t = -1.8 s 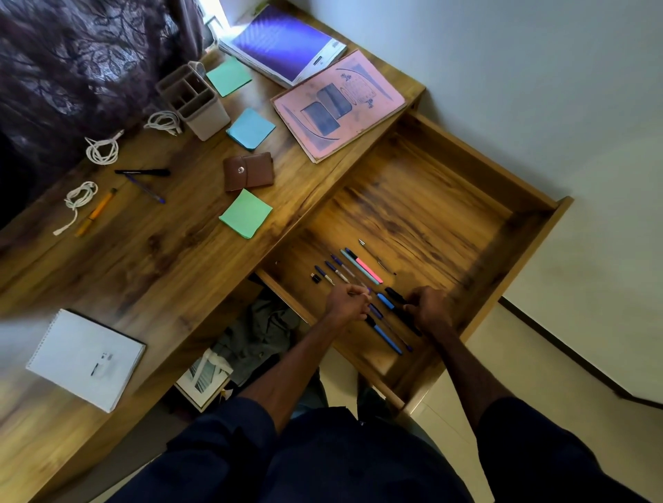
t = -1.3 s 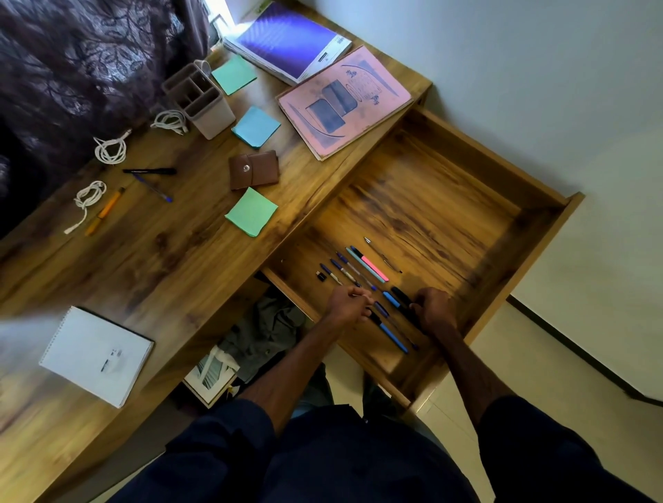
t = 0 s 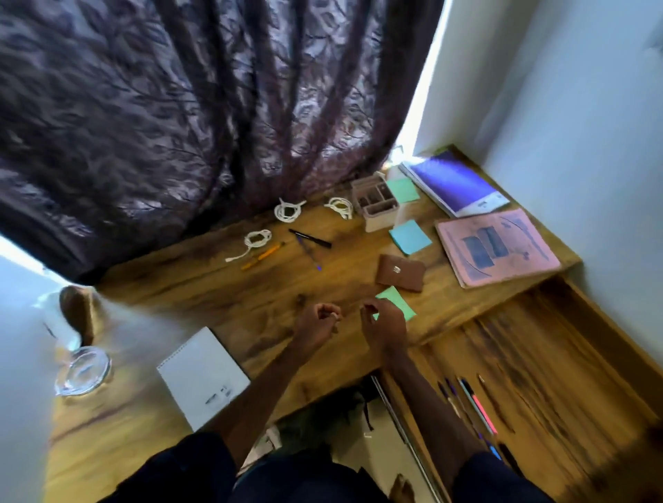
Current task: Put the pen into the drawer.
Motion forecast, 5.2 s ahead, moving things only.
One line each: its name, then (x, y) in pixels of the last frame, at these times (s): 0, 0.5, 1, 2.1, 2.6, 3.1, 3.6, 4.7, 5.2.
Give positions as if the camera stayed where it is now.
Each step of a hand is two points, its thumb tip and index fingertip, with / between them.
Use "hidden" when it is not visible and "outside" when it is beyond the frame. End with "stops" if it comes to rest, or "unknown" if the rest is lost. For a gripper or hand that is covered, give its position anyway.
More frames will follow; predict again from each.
black pen: (311, 239) (311, 239) (311, 239) (375, 278) (549, 386) (532, 453) (531, 454) hidden hidden
clear pen with blue cap: (309, 252) (304, 249) (276, 260) (331, 296) (478, 387) (493, 425) (488, 428) (504, 393) (500, 392)
left hand: (332, 318)/(339, 316) (286, 302)/(282, 300) (284, 258)/(286, 269) (336, 286)/(340, 296) (491, 378)/(491, 401) (508, 421)/(504, 438) (503, 424)/(499, 433) (480, 391)/(478, 384) (466, 385)/(465, 380)
right hand: (364, 310)/(363, 308) (307, 261)/(313, 264) (290, 277)/(297, 278) (381, 273)/(383, 277) (541, 379)/(530, 390) (532, 457)/(526, 452) (536, 464)/(525, 449) (517, 412)/(512, 410) (508, 408)/(507, 409)

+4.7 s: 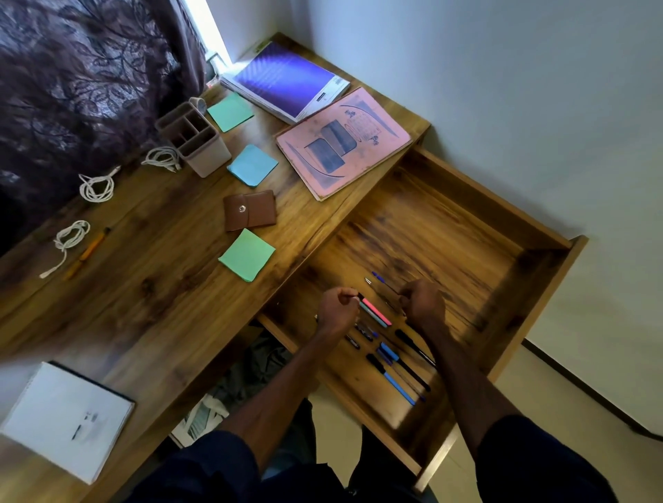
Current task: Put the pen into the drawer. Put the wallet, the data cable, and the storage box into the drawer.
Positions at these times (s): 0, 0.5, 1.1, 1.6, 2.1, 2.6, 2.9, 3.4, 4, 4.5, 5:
orange pen: (88, 252) (88, 252) (88, 252) (88, 252) (88, 252) (100, 261) (155, 264) (292, 268) (428, 308) (426, 320) (426, 319)
left hand: (356, 300)/(356, 294) (343, 301)/(344, 295) (334, 294)/(335, 288) (200, 272)/(207, 265) (87, 303)/(81, 290) (81, 274)/(82, 265) (135, 266)/(142, 260) (274, 269)/(274, 268) (365, 304)/(364, 305) (358, 322)/(358, 318) (349, 323)/(349, 319)
right hand: (404, 301)/(399, 301) (399, 299)/(399, 301) (382, 284)/(385, 280) (207, 260)/(212, 256) (131, 294)/(138, 276) (132, 287)/(133, 267) (147, 276)/(140, 261) (291, 281)/(285, 271) (434, 313)/(432, 320) (437, 332)/(434, 329) (438, 329)/(438, 322)

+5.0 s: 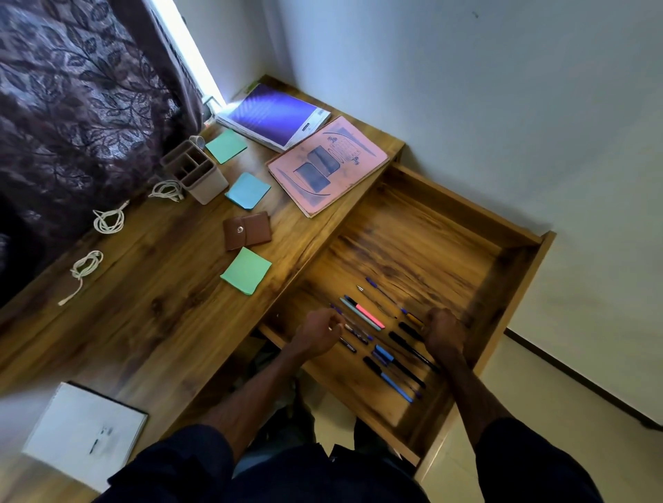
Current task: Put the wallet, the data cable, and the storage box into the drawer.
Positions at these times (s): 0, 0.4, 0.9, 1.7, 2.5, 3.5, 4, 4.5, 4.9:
brown leather wallet: (248, 231) (248, 231) (248, 231) (248, 231) (241, 228) (166, 249) (161, 253) stops
coiled white cable with loose end: (86, 267) (86, 267) (86, 267) (86, 267) (86, 267) (86, 267) (86, 267) (91, 267) (109, 243)
coiled white cable: (109, 220) (109, 220) (109, 220) (109, 220) (109, 220) (109, 220) (109, 220) (118, 227) (150, 219)
left hand: (342, 325)/(343, 322) (302, 304)/(306, 305) (189, 298)/(196, 296) (192, 285)/(197, 282) (205, 260)/(209, 257) (143, 242)/(154, 252) (111, 249)/(116, 257) (96, 282)/(88, 265) (110, 243)/(114, 249)
right hand: (427, 327)/(427, 321) (357, 295)/(356, 289) (229, 284)/(227, 283) (228, 270)/(227, 268) (227, 228)/(249, 214) (169, 225)/(171, 230) (133, 223)/(137, 223) (106, 227)/(107, 221) (139, 232)/(140, 223)

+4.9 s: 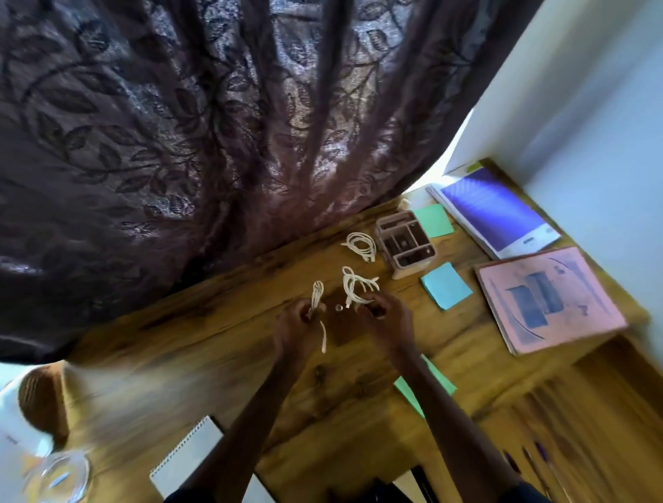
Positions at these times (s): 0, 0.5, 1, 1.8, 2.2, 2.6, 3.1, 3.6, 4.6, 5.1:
coiled white cable with loose end: (316, 299) (423, 343) (545, 416) (569, 399) (563, 410) (556, 405) (544, 402) stops
coiled white cable: (358, 287) (449, 357) (584, 428) (611, 433) (606, 414) (584, 394) stops
coiled white cable: (360, 246) (360, 246) (360, 246) (360, 246) (360, 246) (360, 246) (360, 246) (360, 246) (362, 232) (420, 248)
small tape roll: (404, 205) (404, 205) (404, 205) (404, 205) (404, 205) (404, 205) (404, 205) (404, 205) (407, 207) (467, 223)
left hand: (323, 304)/(320, 309) (431, 365)/(423, 357) (566, 447)/(551, 434) (584, 420)/(577, 415) (567, 417)/(563, 416) (559, 410)/(555, 409) (561, 377)/(555, 370) (401, 278)/(402, 270) (360, 240)/(358, 233) (415, 257)/(409, 252)
right hand: (358, 309)/(360, 298) (458, 376)/(445, 386) (596, 451)/(590, 454) (622, 445)/(619, 444) (617, 426)/(613, 423) (598, 412)/(593, 399) (585, 368)/(579, 358) (454, 279)/(449, 271) (406, 214)/(399, 196) (464, 234)/(472, 214)

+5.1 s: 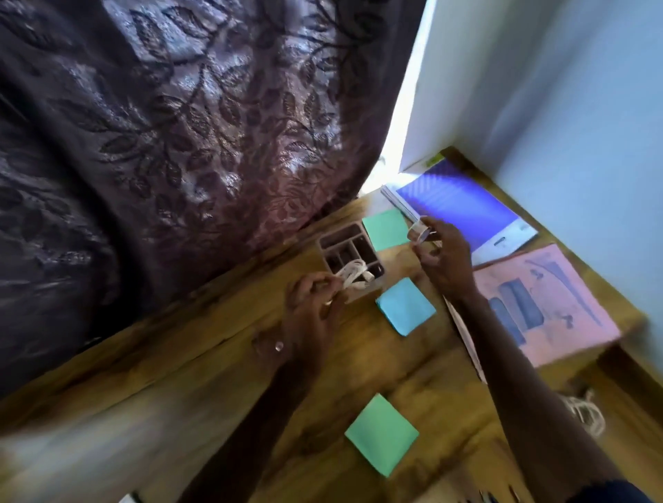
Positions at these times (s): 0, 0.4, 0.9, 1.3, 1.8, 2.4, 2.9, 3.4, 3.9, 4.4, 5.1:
brown leather wallet: (273, 349) (273, 349) (273, 349) (273, 349) (273, 349) (273, 349) (273, 349) (286, 346) (388, 374) (636, 487) (640, 497)
coiled white cable: (353, 275) (511, 390) outside (583, 498) (584, 499) (578, 495) (573, 492) stops
small tape roll: (420, 232) (534, 359) outside outside (634, 441) stops
left hand: (344, 289)/(340, 281) (511, 409)/(507, 391) outside outside (582, 502)/(577, 491) (576, 437)/(573, 424) (345, 357)/(345, 341) (307, 360)/(266, 313) (378, 360)/(375, 350) (568, 478)/(565, 469) outside
right hand: (416, 246)/(424, 222) (524, 373)/(545, 354) outside outside (622, 444)/(631, 430) (588, 410)/(601, 392) (379, 395)/(375, 371) (340, 387)/(341, 370) (393, 414)/(407, 398) outside outside

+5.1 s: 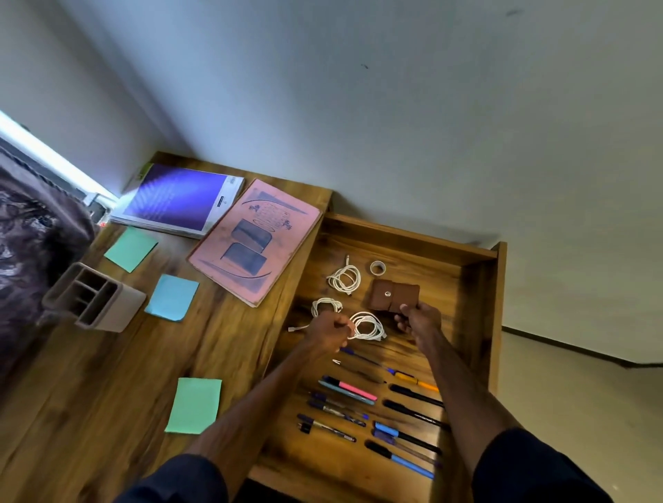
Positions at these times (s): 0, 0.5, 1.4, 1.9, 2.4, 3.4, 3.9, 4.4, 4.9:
beige storage box with compartments: (94, 298) (94, 298) (94, 298) (94, 298) (88, 301) (400, 317) (444, 307) (451, 318) (456, 338)
left hand: (350, 328)/(352, 332) (333, 336)/(337, 337) (164, 394)/(174, 388) (123, 353)/(93, 334) (106, 320)/(102, 311) (356, 361)/(361, 343) (392, 381)/(398, 381) (406, 399)/(413, 399) (431, 411)/(439, 411)
right hand: (403, 309)/(404, 305) (396, 309)/(400, 314) (202, 390)/(206, 384) (179, 370)/(183, 365) (165, 349)/(166, 346) (413, 338)/(412, 347) (447, 334)/(459, 334) (443, 351)/(449, 349) (454, 378)/(447, 381)

